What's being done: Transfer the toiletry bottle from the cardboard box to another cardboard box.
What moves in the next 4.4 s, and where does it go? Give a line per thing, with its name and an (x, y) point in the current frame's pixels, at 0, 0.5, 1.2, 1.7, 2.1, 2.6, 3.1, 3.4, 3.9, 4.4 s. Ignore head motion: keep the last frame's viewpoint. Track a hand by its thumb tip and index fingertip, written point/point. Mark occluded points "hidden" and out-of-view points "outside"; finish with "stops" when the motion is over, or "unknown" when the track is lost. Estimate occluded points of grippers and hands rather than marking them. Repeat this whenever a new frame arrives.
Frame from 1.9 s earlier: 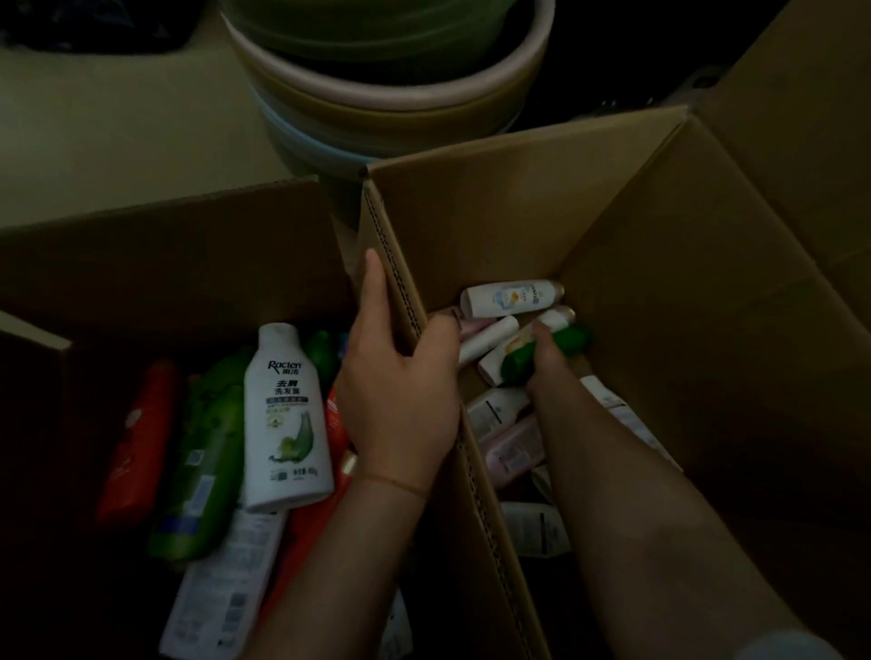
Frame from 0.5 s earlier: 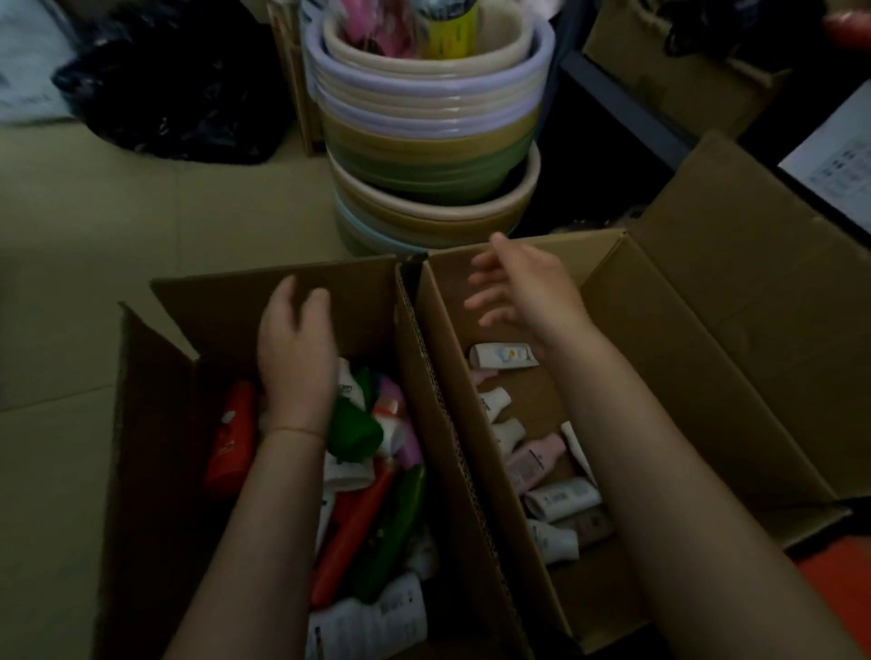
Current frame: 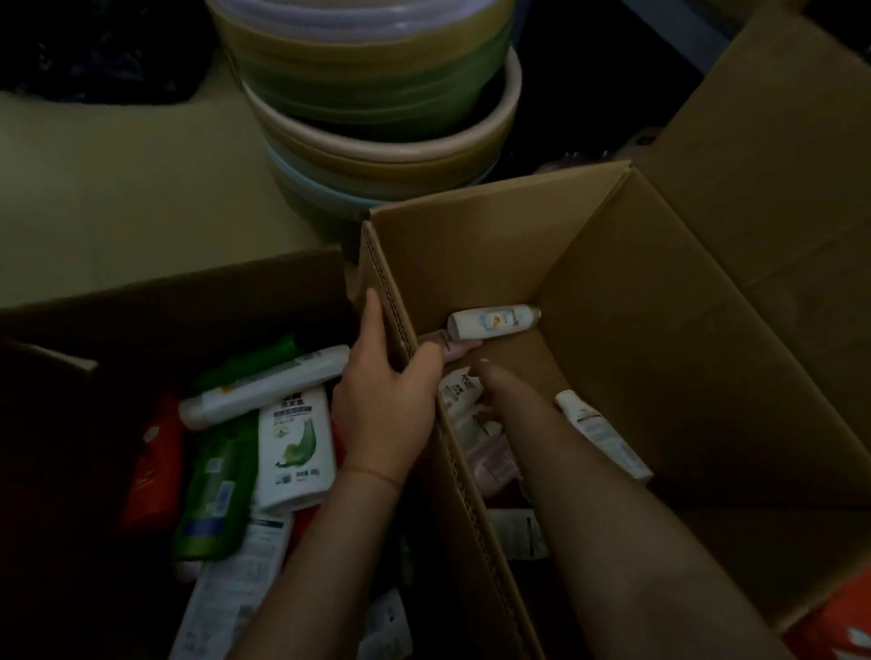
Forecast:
white shampoo bottle with black lettering: (460, 389) (474, 347) (240, 527) stops
white Pantene bottle with blue label: (493, 321) (493, 321) (493, 321) (492, 321) (464, 326) (454, 325) (484, 286) (469, 277) (260, 585) (260, 585)
pink bottle: (449, 346) (449, 346) (449, 346) (449, 346) (444, 354) (463, 337) (472, 332) (438, 242) (370, 445) (370, 445)
left hand: (435, 337)/(375, 280) (435, 334)/(375, 277) (356, 293)/(293, 260) (424, 311)/(376, 258) (430, 313)/(376, 262) (426, 315)/(371, 261) (432, 306)/(369, 254) (217, 297)/(233, 290) (367, 345)/(296, 325) (460, 390)/(388, 321)

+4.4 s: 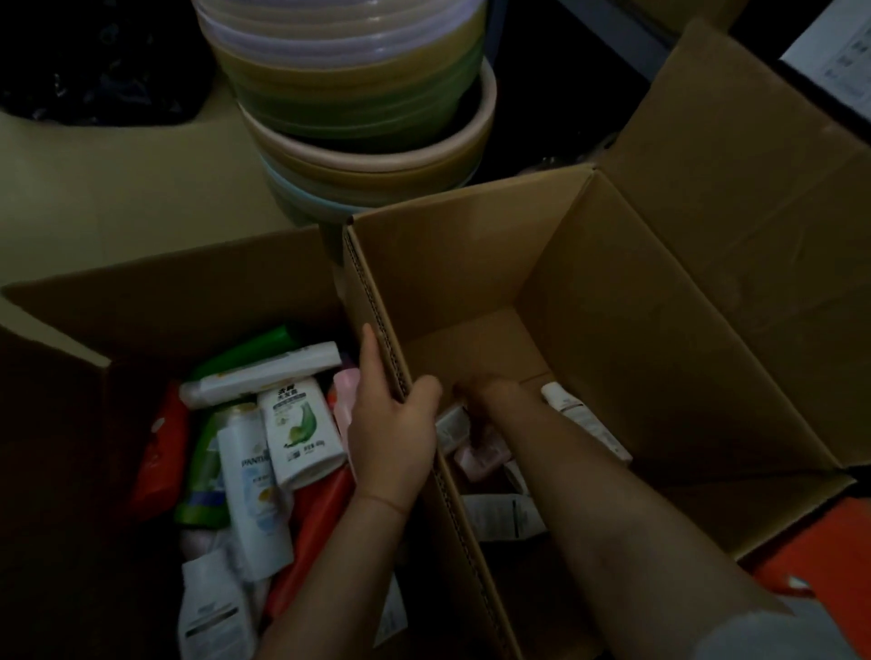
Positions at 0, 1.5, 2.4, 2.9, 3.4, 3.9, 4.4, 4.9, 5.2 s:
pink bottle: (485, 453) (437, 350) outside stops
white bottle with gold swirl: (453, 426) (353, 245) (220, 534) stops
white Rocien bottle with green picture: (531, 468) (531, 468) (531, 468) (539, 448) (559, 456) (381, 286) (320, 522) stops
white bottle with printed back label: (502, 517) (502, 517) (502, 517) (477, 501) (487, 436) (391, 409) (192, 428) stops
beige-brown bottle: (566, 510) (566, 510) (566, 510) (566, 510) (566, 510) (566, 510) (566, 510) (535, 508) (526, 382)
left hand: (432, 373)/(367, 313) (201, 338)/(242, 347) (435, 411)/(383, 335) (439, 411)/(387, 341) (443, 401)/(383, 337) (176, 369)/(199, 363) (450, 404)/(390, 323) (451, 409)/(400, 321) (449, 411)/(399, 329)
right hand: (455, 410)/(452, 400) (392, 261)/(386, 303) (504, 453)/(506, 415) (502, 496)/(479, 438) (499, 472)/(502, 436) (378, 308)/(360, 326) (517, 391)/(518, 389) (548, 500)/(536, 480) (528, 412)/(541, 377)

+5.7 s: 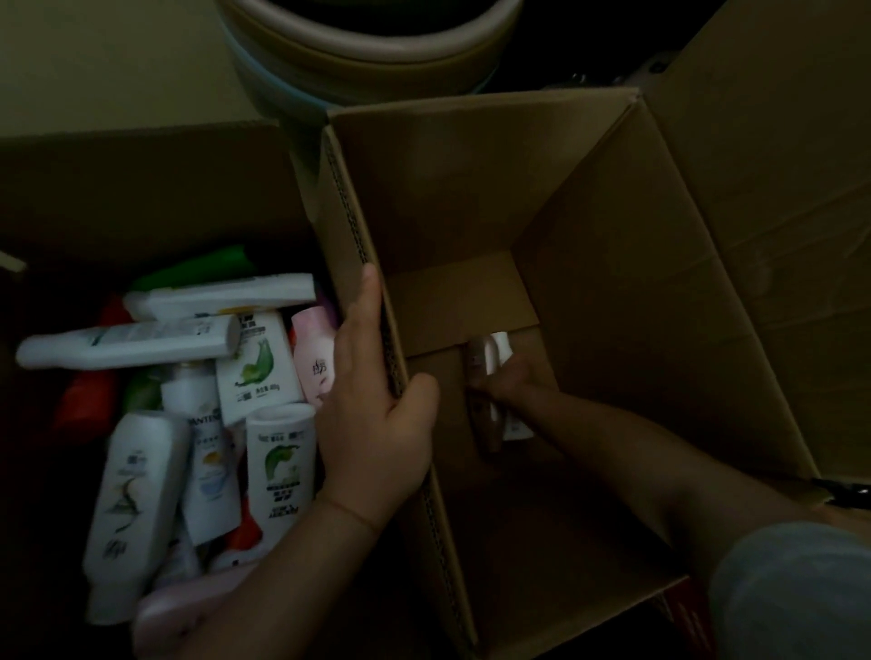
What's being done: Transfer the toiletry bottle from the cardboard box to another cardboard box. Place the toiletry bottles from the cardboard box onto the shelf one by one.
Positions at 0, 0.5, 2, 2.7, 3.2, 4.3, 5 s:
open cardboard box: (184, 408) (184, 408) (197, 429) outside hidden hidden hidden
beige-brown bottle: (482, 395) (506, 261) (360, 552) stops
white Rocien bottle with red picture: (509, 388) (467, 233) hidden hidden hidden hidden hidden
left hand: (427, 369)/(377, 261) (416, 359)/(360, 264) outside outside unknown
right hand: (467, 383)/(508, 360) (521, 198)/(463, 209) (313, 374)/(343, 379) (278, 645)/outside unknown

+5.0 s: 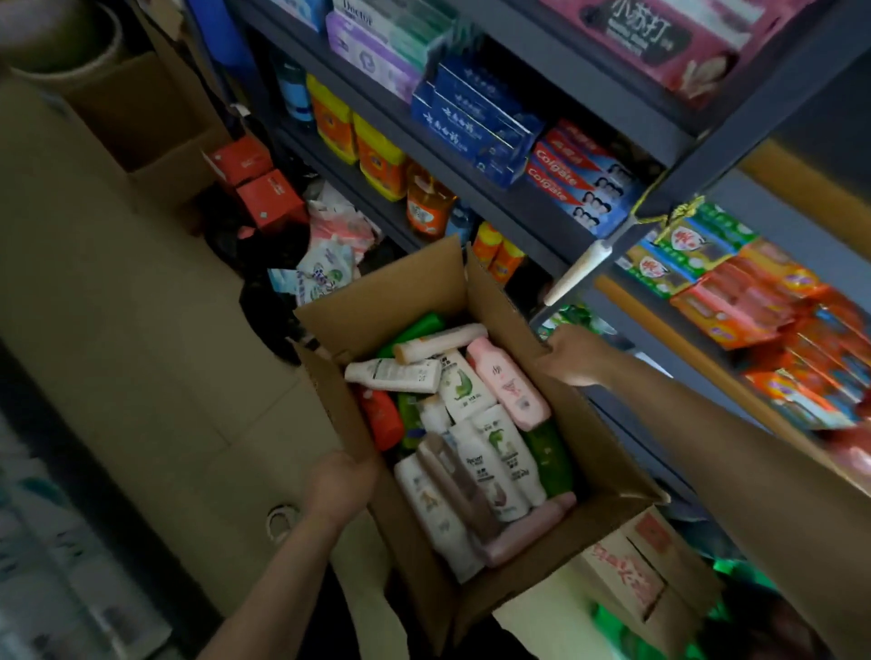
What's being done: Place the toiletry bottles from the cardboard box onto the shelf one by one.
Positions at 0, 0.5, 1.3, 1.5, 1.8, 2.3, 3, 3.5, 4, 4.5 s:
open cardboard box: (463, 429) (528, 450) (477, 416) (644, 510) stops
beige-brown bottle: (459, 486) (459, 486) (483, 466) (482, 453) (547, 351) hidden hidden hidden hidden hidden
left hand: (373, 456)/(370, 482) (417, 465)/(417, 491) (395, 444)/(392, 459) (452, 389)/(451, 395) (527, 289)/(537, 296) unknown
right hand: (540, 353)/(563, 363) (582, 378)/(585, 378) (469, 456)/(481, 452) (481, 412)/(474, 416) (691, 317)/(582, 335) unknown

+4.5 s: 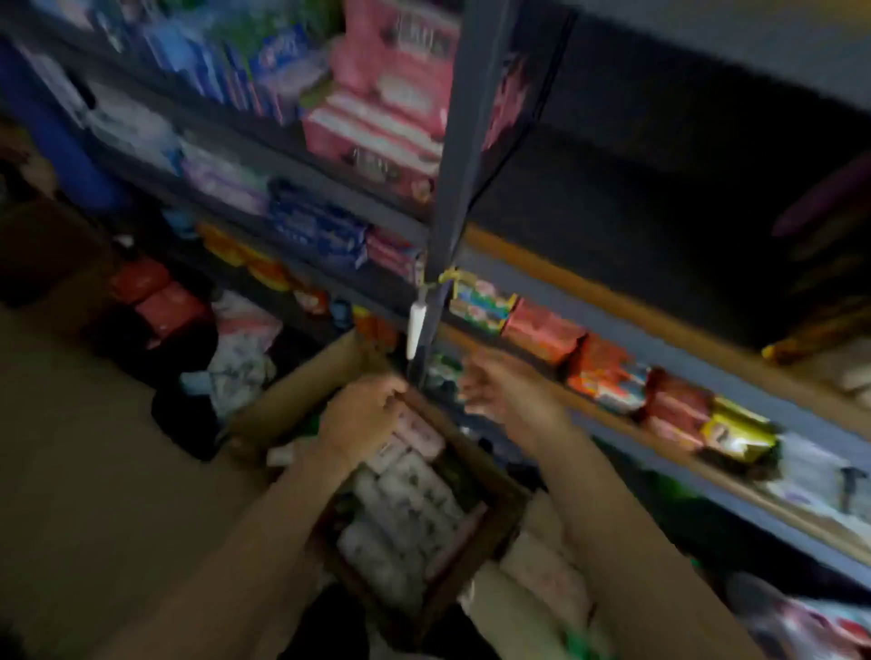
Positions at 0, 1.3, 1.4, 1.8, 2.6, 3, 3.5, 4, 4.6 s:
white bottle with gold swirl: (374, 561) (444, 358) (490, 296) outside outside outside stops
white Rocien bottle with red picture: (408, 510) (408, 510) hidden hidden hidden hidden hidden (403, 498) (389, 477)
left hand: (397, 394)/(406, 392) (424, 402)/(418, 367) (482, 338)/(483, 307) outside outside outside (492, 260)/(499, 235) (344, 508)/(338, 520) (364, 456)/(372, 464)
right hand: (467, 361)/(462, 370) (470, 344)/(480, 339) (550, 250)/(543, 269) outside outside outside (562, 183)/(547, 243) (407, 503)/(422, 508) (388, 478)/(394, 475)

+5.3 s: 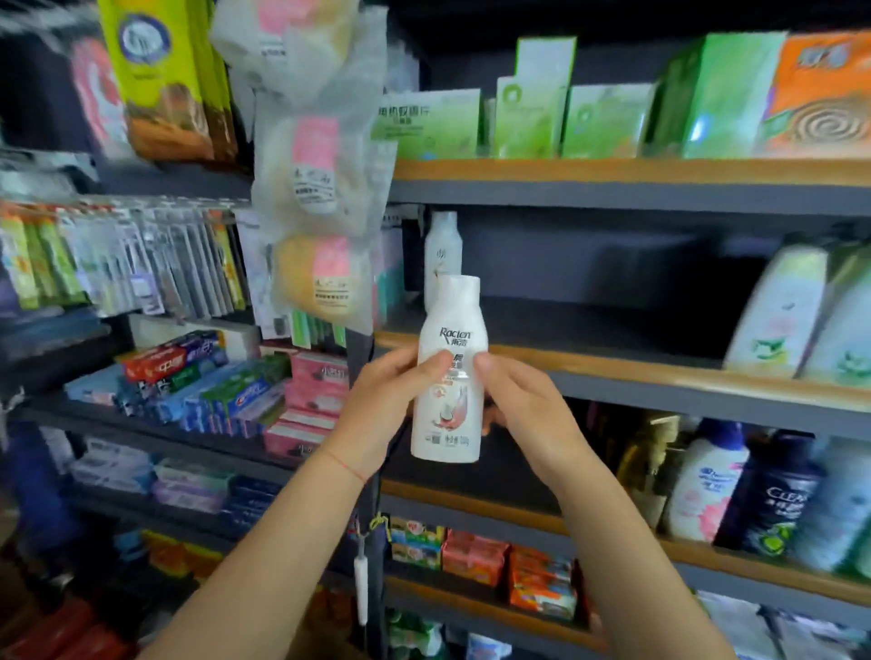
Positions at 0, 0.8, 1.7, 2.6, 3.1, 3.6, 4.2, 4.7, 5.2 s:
white Rocien bottle with green picture: hidden hidden hidden outside (341, 614) (446, 356) (494, 283) (499, 275) (498, 272)
white Rocien bottle with red picture: (450, 370) (499, 278) (489, 268) (489, 268) (489, 268) (489, 268) (489, 268) hidden hidden
left hand: (446, 360)/(455, 353) (465, 345)/(466, 324) (408, 395)/(419, 374) outside (304, 568)/(311, 575) (401, 385)/(402, 373) (450, 357)/(444, 320) (446, 369)/(444, 324) (438, 373)/(442, 327)
right hand: (471, 358)/(449, 374) (494, 289)/(505, 284) (455, 411)/(464, 423) outside (366, 545)/(332, 592) (433, 373)/(440, 350) (490, 298)/(498, 284) (498, 287)/(516, 270) (504, 279)/(526, 256)

